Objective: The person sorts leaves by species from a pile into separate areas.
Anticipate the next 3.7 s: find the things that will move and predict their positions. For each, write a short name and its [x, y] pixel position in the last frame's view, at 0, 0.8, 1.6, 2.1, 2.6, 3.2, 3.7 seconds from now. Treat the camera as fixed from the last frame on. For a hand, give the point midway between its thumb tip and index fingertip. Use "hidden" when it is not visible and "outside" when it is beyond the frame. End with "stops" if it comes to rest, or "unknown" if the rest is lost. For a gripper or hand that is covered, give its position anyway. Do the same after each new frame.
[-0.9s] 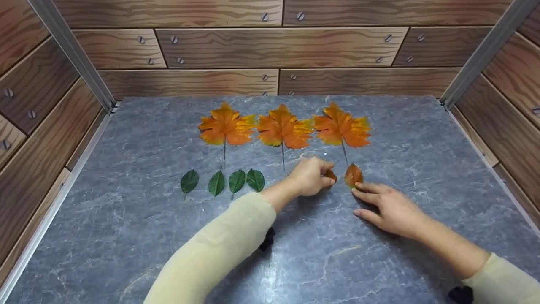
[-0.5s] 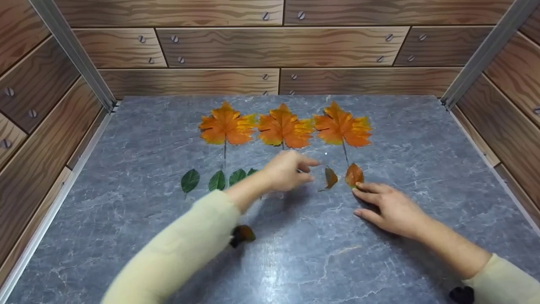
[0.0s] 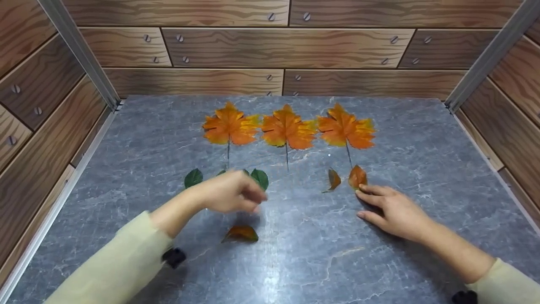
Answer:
small orange leaf: [242, 234] [245, 232] [249, 220] [276, 185] [294, 171] [311, 174] hidden
left hand: [272, 207] [248, 234] [258, 212] [285, 186] [307, 177] [317, 174] unknown

